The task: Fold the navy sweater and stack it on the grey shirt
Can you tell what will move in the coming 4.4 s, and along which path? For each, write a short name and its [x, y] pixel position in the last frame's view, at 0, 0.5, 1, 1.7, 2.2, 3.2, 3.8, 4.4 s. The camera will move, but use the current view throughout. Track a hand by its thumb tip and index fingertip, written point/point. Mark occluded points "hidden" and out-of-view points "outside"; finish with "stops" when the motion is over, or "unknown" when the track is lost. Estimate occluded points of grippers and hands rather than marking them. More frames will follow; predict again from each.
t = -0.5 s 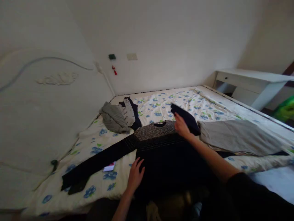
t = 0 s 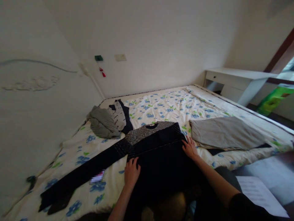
left hand: [137, 165]/[138, 158] [134, 149]/[137, 144] [141, 155]/[141, 147] [135, 152]/[137, 151] [133, 159]/[135, 155] [93, 131]/[89, 127] [137, 154]/[138, 148] [131, 153]/[132, 152]
right hand: [184, 146]/[182, 140] [187, 145]/[187, 139] [182, 142]/[178, 138] [186, 142]/[183, 138] [187, 143]/[185, 140] [175, 156]/[172, 150] stops

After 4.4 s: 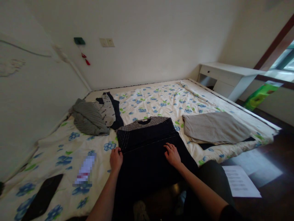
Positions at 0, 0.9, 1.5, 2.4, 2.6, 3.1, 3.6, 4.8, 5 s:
navy sweater with speckled yoke: [152, 157] [151, 156] [152, 154] [152, 154] [151, 146] [152, 155] stops
left hand: [120, 151]/[121, 150] [120, 151]/[120, 150] [121, 152]/[120, 154] [124, 127]/[121, 125] [117, 120]/[114, 116] [119, 157]/[119, 156] [124, 156]/[119, 154] [121, 176]/[116, 178] [127, 185]/[125, 182]
right hand: [167, 152]/[163, 146] [172, 131]/[173, 132] [175, 132]/[176, 133] [166, 115]/[168, 113] [175, 107]/[174, 108] [178, 140]/[179, 135] [178, 136]/[180, 131] [188, 148]/[190, 148] [188, 159]/[190, 156]

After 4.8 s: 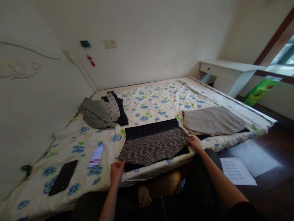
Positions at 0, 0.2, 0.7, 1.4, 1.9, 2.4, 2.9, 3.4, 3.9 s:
left hand: [126, 161]/[122, 163] [131, 169]/[129, 166] [134, 168]/[136, 166] [134, 168]/[136, 166] [135, 167]/[137, 166] [135, 168]/[136, 170] [128, 142]/[123, 141] [131, 136]/[129, 137] [125, 151]/[126, 154]
right hand: [185, 138]/[187, 138] [185, 147]/[187, 145] [186, 152]/[183, 151] [185, 153]/[183, 151] [186, 152]/[186, 154] [192, 149]/[191, 152] [181, 129]/[182, 126] unknown

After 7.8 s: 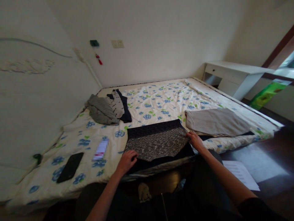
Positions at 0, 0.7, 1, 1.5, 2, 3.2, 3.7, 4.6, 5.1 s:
left hand: [135, 158]/[138, 158] [139, 167]/[141, 166] [139, 165]/[141, 166] [139, 170]/[139, 172] [144, 150]/[145, 151] [137, 135]/[137, 130] stops
right hand: [192, 140]/[185, 138] [184, 156]/[177, 152] [183, 154]/[181, 154] [187, 156]/[187, 157] [167, 141]/[166, 135] [144, 133]/[147, 128] [170, 126]/[172, 122] [140, 134]/[140, 129] [156, 130]/[158, 125]

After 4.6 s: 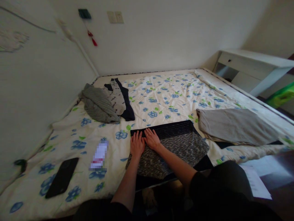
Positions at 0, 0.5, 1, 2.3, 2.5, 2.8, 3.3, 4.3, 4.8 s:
navy sweater with speckled yoke: [166, 150] [165, 151] [163, 153] [164, 152] [163, 153] [162, 151] [162, 149] [167, 164] [230, 108]
left hand: [142, 138]/[142, 132] [143, 137]/[142, 131] [143, 137]/[141, 131] [143, 137]/[142, 131] [143, 137]/[142, 131] [143, 136]/[142, 130] [131, 149]/[127, 141] unknown
right hand: [146, 136]/[146, 130] [164, 132]/[166, 125] [186, 127]/[188, 122] [180, 128]/[181, 123] [185, 126]/[187, 121] [184, 126]/[186, 121] unknown

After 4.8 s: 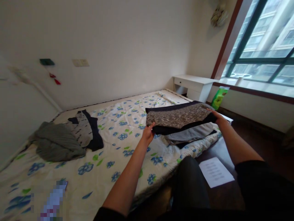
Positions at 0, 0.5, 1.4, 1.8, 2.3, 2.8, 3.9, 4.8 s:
navy sweater with speckled yoke: [181, 117] [189, 133] stops
grey-green ribbed sweater: [56, 143] [56, 143] [56, 143] [56, 143] [65, 139] [57, 112] [113, 191] [125, 190]
left hand: [154, 125]/[156, 121] [106, 189]/[110, 185] [97, 202]/[101, 199] [86, 169]/[89, 168] [79, 150]/[79, 151] [11, 76]/[1, 72] [87, 200]/[90, 202] [93, 209]/[92, 208]

